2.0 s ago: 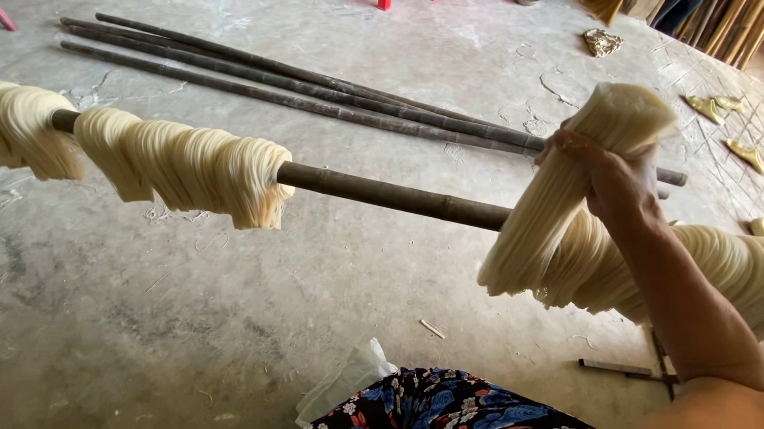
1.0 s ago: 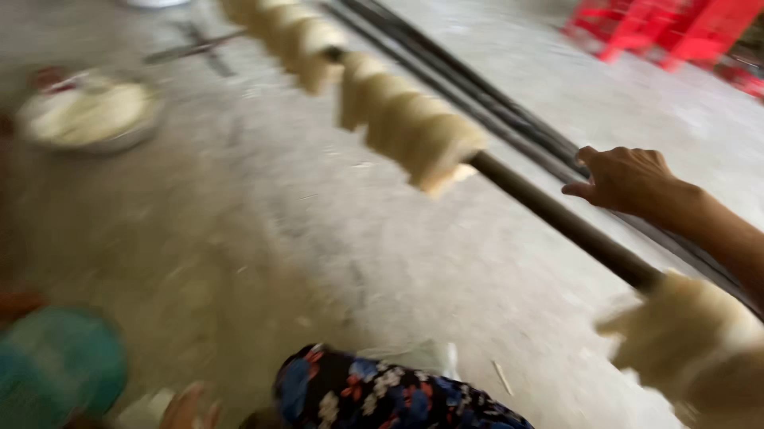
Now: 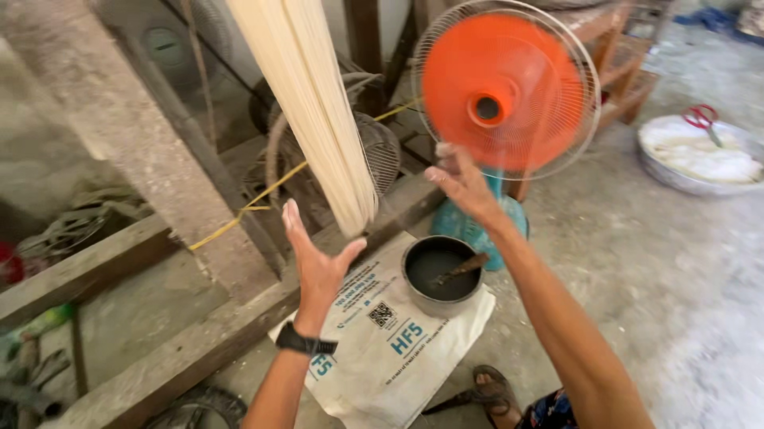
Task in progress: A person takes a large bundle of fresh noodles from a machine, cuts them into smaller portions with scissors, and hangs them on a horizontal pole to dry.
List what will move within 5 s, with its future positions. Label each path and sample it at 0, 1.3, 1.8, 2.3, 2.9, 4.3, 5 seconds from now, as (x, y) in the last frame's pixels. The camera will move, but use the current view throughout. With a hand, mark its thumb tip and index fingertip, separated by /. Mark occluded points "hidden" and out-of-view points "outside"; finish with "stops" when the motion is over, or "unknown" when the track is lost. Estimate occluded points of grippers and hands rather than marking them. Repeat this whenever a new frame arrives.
long bunch of pale noodle strands: (310, 107) (282, 124) (288, 144) (292, 152) (296, 158) (296, 164) (295, 167)
left hand: (364, 241)/(291, 203) (360, 254)/(346, 249) (355, 257)/(345, 256) (356, 260)/(344, 260) (358, 261)/(346, 257) (362, 267)/(350, 261) (364, 272)/(349, 262)
right hand: (427, 171)/(439, 146) (346, 247)/(346, 245) (354, 257)/(350, 251) (351, 259)/(351, 250) (356, 259)/(354, 250) (358, 265)/(366, 261) (357, 266)/(369, 264)

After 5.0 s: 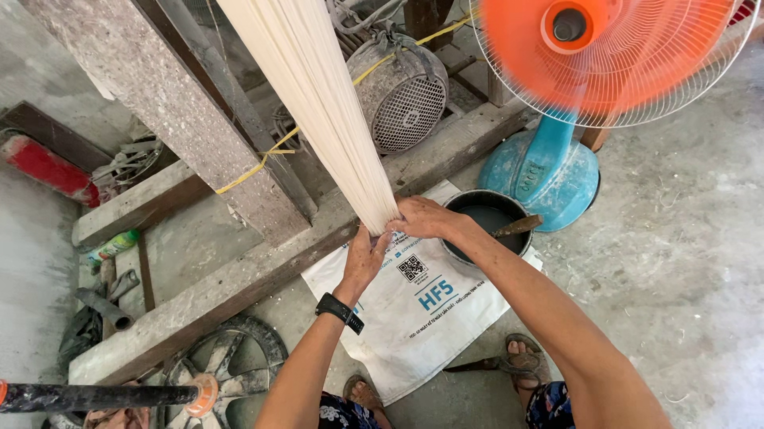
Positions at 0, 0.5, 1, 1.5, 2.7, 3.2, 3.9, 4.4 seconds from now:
long bunch of pale noodle strands: (316, 110) (317, 113) (319, 115) (319, 117) (324, 123) (326, 125) (328, 127) (337, 128)
left hand: (392, 232)/(378, 218) (392, 235)/(380, 224) (394, 236)/(383, 229) (395, 239)/(385, 236) (401, 239)/(389, 247) (401, 245)/(390, 251) (407, 251)/(395, 250) (403, 252)/(392, 253)
right hand: (386, 224)/(400, 222) (385, 225)/(401, 221) (389, 228)/(398, 220) (390, 230)/(399, 220) (396, 234)/(406, 226) (397, 238)/(413, 230) (399, 239)/(411, 227) (404, 240)/(416, 231)

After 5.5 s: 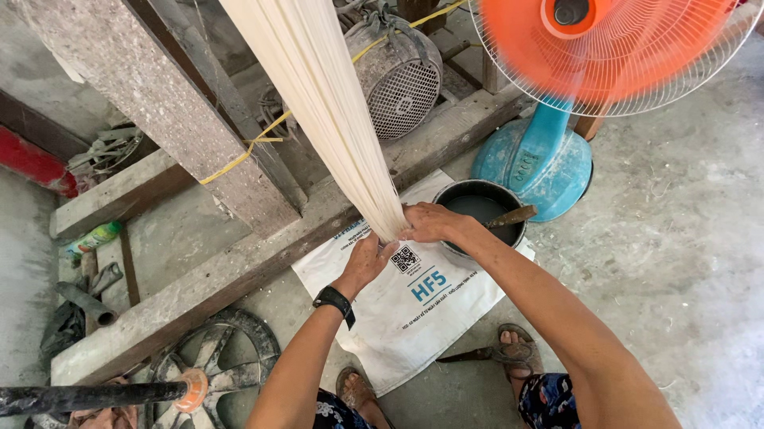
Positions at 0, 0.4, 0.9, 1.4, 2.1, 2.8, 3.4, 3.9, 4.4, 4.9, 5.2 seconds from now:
long bunch of pale noodle strands: (325, 113) (326, 114) (327, 118) (325, 122) (330, 130) (340, 131) (340, 130) (338, 130) (337, 134) (342, 135) (320, 118)
left hand: (397, 243)/(384, 245) (404, 243)/(389, 250) (403, 242)/(387, 252) (402, 252)/(387, 259) (397, 262)/(390, 263) (401, 267)/(392, 266) (399, 270)/(390, 269) (402, 272)/(396, 264) (401, 276)/(393, 263) (405, 279)/(399, 268) (406, 280)/(407, 263)
right hand: (396, 237)/(405, 225) (396, 241)/(406, 227) (397, 242)/(412, 231) (403, 241)/(414, 230) (408, 244)/(418, 231) (411, 247)/(422, 235) (411, 249)/(422, 237) (414, 249)/(422, 238) (419, 250)/(425, 239) (419, 254)/(428, 243) (423, 260)/(421, 245)

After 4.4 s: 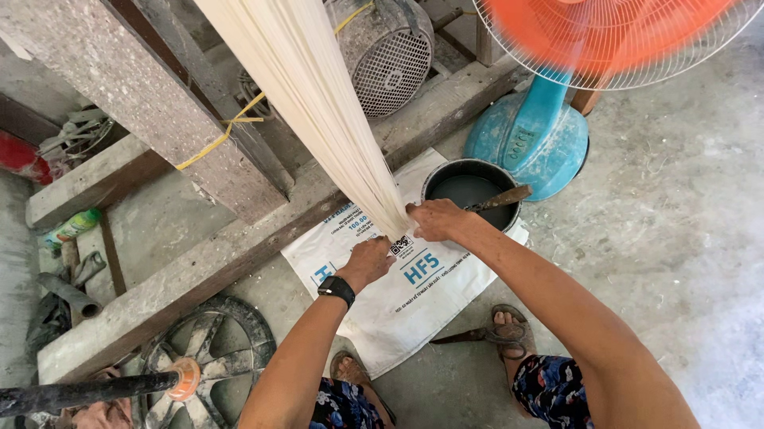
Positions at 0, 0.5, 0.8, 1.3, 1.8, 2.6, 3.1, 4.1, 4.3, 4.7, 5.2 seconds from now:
long bunch of pale noodle strands: (313, 113) (318, 115) (290, 95) (290, 95) (290, 95) (272, 106) (304, 111) (307, 77) (295, 79) (321, 79) (313, 101)
large dark metal scissors: (483, 335) (483, 335) (483, 335) (483, 335) (483, 335) (480, 310) (482, 188) (342, 170) (313, 175) (331, 178) (332, 193)
left hand: (393, 259)/(385, 246) (397, 263)/(391, 251) (398, 264)/(399, 246) (375, 274)/(373, 257) (261, 129)/(268, 112) (285, 166)/(346, 128) (377, 168)/(365, 142) (357, 179)/(346, 151) (356, 186)/(345, 157) (370, 199)/(363, 166) (353, 215)/(349, 173)
right hand: (411, 233)/(417, 222) (411, 237)/(420, 226) (415, 243)/(413, 228) (421, 237)/(414, 217) (494, 321)/(493, 301) (510, 337)/(500, 313) (521, 234)/(526, 186) (437, 214)/(434, 130) (409, 217)/(414, 126) (398, 193)/(418, 138) (422, 194)/(425, 153)

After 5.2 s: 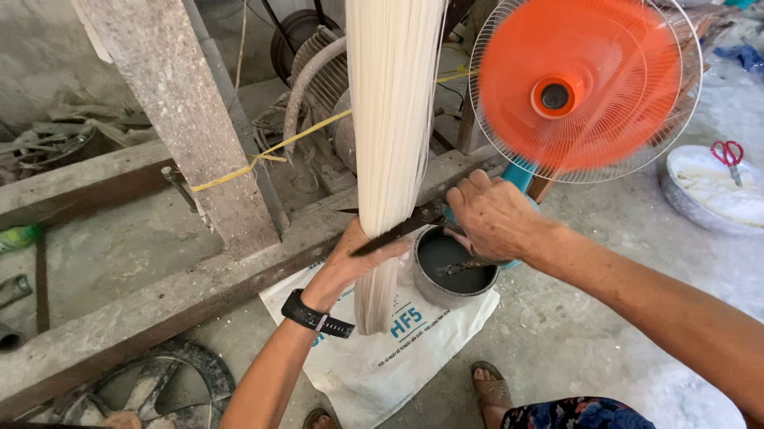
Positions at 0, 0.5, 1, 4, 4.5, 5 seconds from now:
short bundle of pale noodles: hidden hidden (376, 293) hidden hidden outside
long bunch of pale noodle strands: (389, 149) (387, 156) (367, 124) stops
large dark metal scissors: (421, 217) (423, 225) (431, 233) hidden hidden hidden
left hand: (413, 244)/(405, 211) (443, 255)/(415, 208) (416, 279)/(405, 262) unknown
right hand: (453, 239)/(463, 205) (444, 247)/(462, 213) (458, 247)/(470, 234) unknown

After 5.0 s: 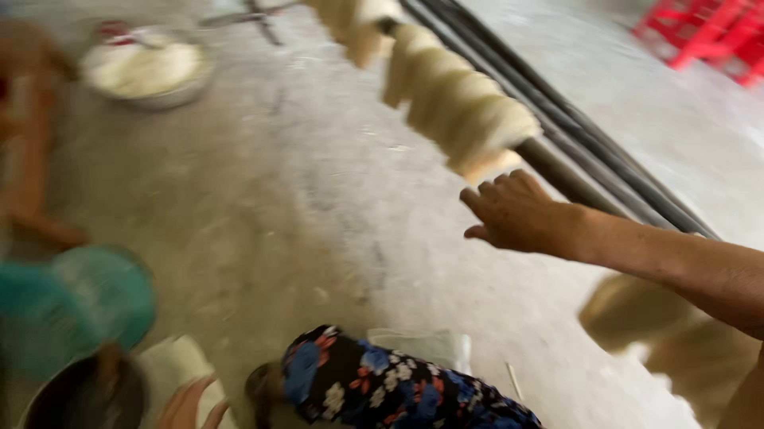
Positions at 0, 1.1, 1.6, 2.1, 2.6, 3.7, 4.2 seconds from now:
right hand: (469, 238)/(477, 202) outside outside outside outside outside outside

